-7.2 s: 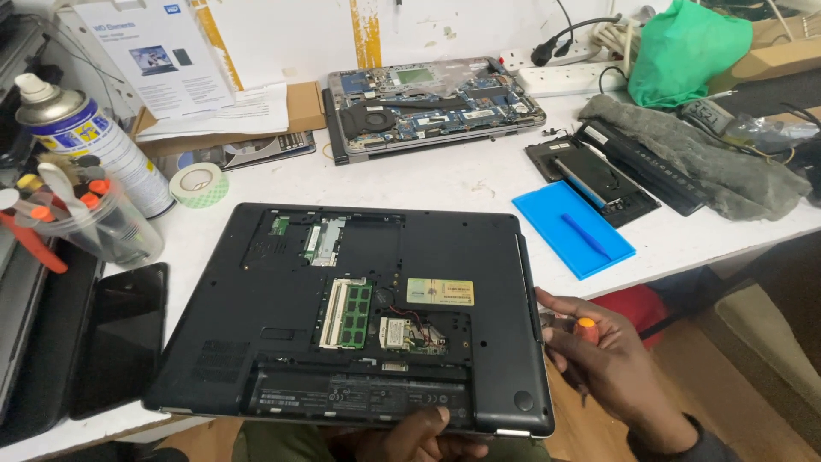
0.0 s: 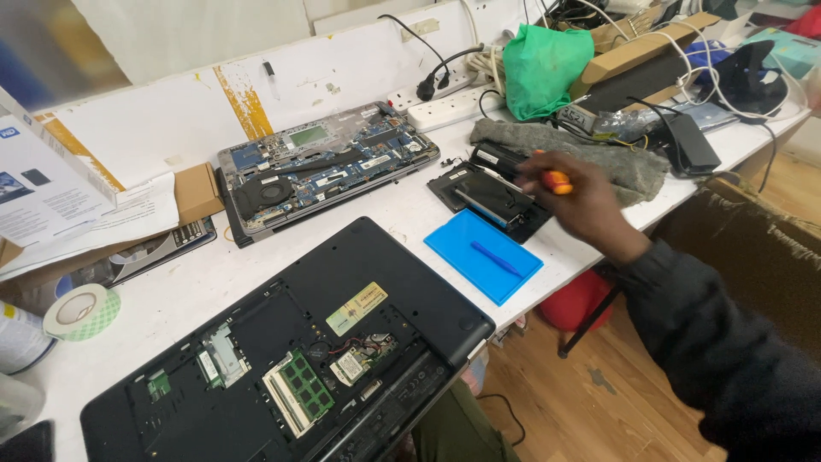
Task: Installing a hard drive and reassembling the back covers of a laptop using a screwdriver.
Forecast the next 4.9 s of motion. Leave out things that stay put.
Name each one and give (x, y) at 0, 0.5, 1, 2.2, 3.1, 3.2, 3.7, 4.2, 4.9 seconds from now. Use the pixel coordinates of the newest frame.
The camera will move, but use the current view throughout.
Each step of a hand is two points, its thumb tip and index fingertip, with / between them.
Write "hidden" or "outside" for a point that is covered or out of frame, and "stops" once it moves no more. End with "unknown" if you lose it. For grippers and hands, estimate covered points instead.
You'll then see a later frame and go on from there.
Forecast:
red and yellow screwdriver: (553, 180) (506, 176) (517, 147) (220, 287) (226, 282) (230, 285) (245, 284) (240, 292) (257, 252)
black hard drive in metal caddy: (491, 199) (484, 192) (471, 165) (192, 332) (200, 326) (204, 328) (223, 337) stops
right hand: (527, 187)/(526, 157) (481, 209)/(497, 167) (485, 195)/(485, 139) (235, 347)/(191, 297) (243, 350)/(196, 288) (246, 352)/(198, 294) (272, 350)/(217, 300) (265, 360)/(214, 308) (253, 306)/(227, 275)

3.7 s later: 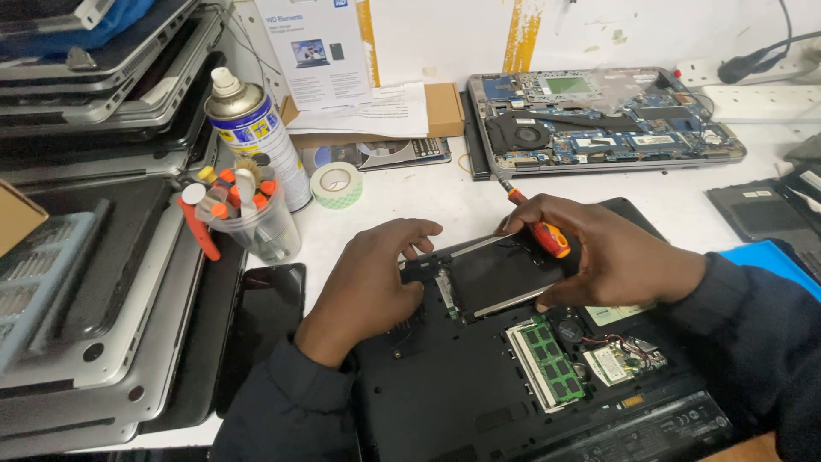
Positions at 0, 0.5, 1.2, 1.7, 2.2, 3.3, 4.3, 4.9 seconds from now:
red and yellow screwdriver: (541, 228) (535, 235) (574, 202) (567, 211) (557, 232) (558, 213) (579, 183) (570, 183)
left hand: (413, 289)/(439, 230) (410, 270)/(441, 245) (473, 305)/(468, 255) (476, 320)/(471, 254) (474, 322)/(473, 256) (489, 322)/(470, 258) (491, 329)/(471, 261) (493, 329)/(471, 264)
right hand: (537, 307)/(509, 233) (530, 314)/(503, 240) (542, 256)/(530, 213) (561, 285)/(532, 224) (562, 287)/(529, 237) (547, 269)/(524, 216) (558, 184)/(559, 203) (550, 186)/(553, 209)

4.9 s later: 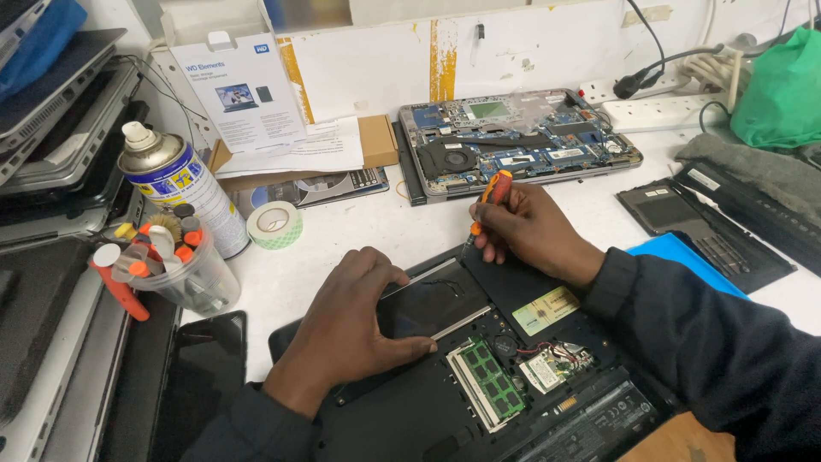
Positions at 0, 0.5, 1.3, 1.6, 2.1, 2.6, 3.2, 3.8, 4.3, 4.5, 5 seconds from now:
red and yellow screwdriver: (490, 201) (481, 249) (460, 287) (454, 293) (374, 289) (379, 292) (385, 311) (386, 311) (380, 302) (379, 292) (382, 311)
black hard drive in metal caddy: (434, 304) (436, 302) (418, 325) stops
left hand: (435, 349)/(409, 288) (434, 344)/(413, 283) (341, 252)/(350, 249) (265, 290)/(276, 269) (325, 342)/(316, 313) (326, 331)/(339, 322) (331, 316)/(343, 311) (332, 316)/(348, 314) (335, 315)/(349, 318) (334, 314)/(349, 318) (328, 312)/(343, 315)
right hand: (473, 206)/(479, 227) (468, 260)/(461, 251) (458, 317)/(431, 293) (446, 320)/(419, 294) (380, 304)/(344, 293) (373, 300)/(355, 296) (398, 299)/(360, 312) (401, 309)/(362, 321) (396, 312)/(356, 308) (387, 314)/(353, 305) (394, 318)/(355, 309)

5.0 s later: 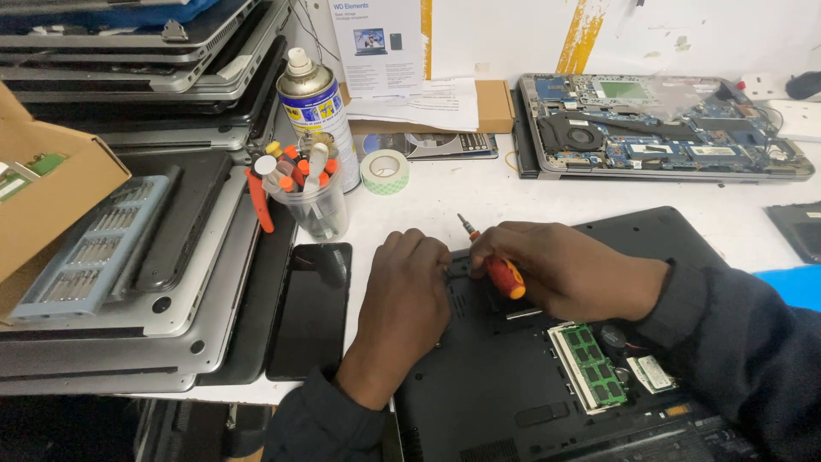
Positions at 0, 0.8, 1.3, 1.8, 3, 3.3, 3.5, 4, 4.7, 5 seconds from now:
red and yellow screwdriver: (498, 268) (479, 273) (489, 282) (514, 244) (494, 281) (481, 283) (480, 283) (477, 285) (495, 273) (485, 275)
left hand: (436, 260)/(447, 266) (438, 260)/(444, 263) (429, 273)/(441, 273) (427, 277)/(442, 279) (411, 269)/(430, 251) (419, 286)/(426, 277) (415, 283)/(435, 278) (434, 281)/(442, 275) (431, 270)/(436, 273) (431, 271)/(434, 271)
right hand: (508, 278)/(472, 261) (503, 289)/(459, 270) (508, 298)/(466, 273) (516, 272)/(481, 244) (506, 295)/(469, 275) (501, 294)/(461, 276) (501, 297)/(460, 278) (498, 299)/(460, 278) (496, 296)/(468, 269) (488, 293)/(458, 267)

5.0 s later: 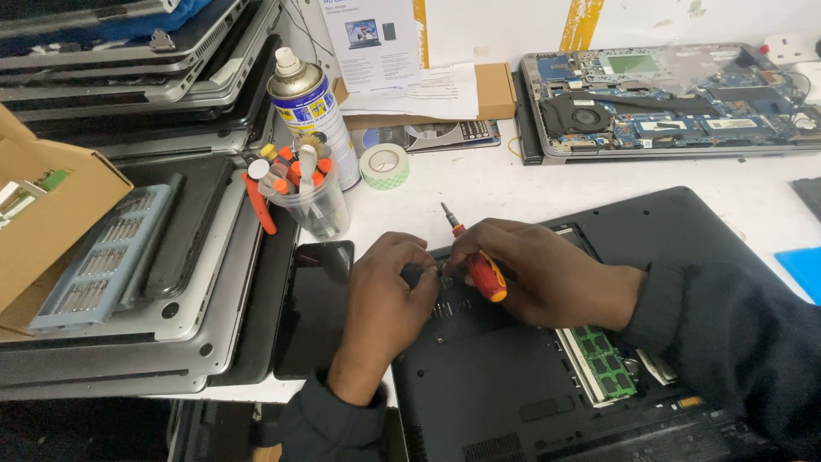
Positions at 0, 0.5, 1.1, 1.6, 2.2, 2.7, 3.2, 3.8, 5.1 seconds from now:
red and yellow screwdriver: (481, 268) (479, 262) (482, 268) (481, 267) (476, 271) (481, 265) (480, 271) (480, 271) (479, 288)
right hand: (485, 287)/(453, 262) (478, 286)/(451, 260) (483, 292)/(456, 263) (488, 291)/(453, 261) (492, 294)/(450, 267) (498, 286)/(457, 259) (493, 289)/(454, 263) (488, 289)/(453, 263) (493, 308)/(449, 286)

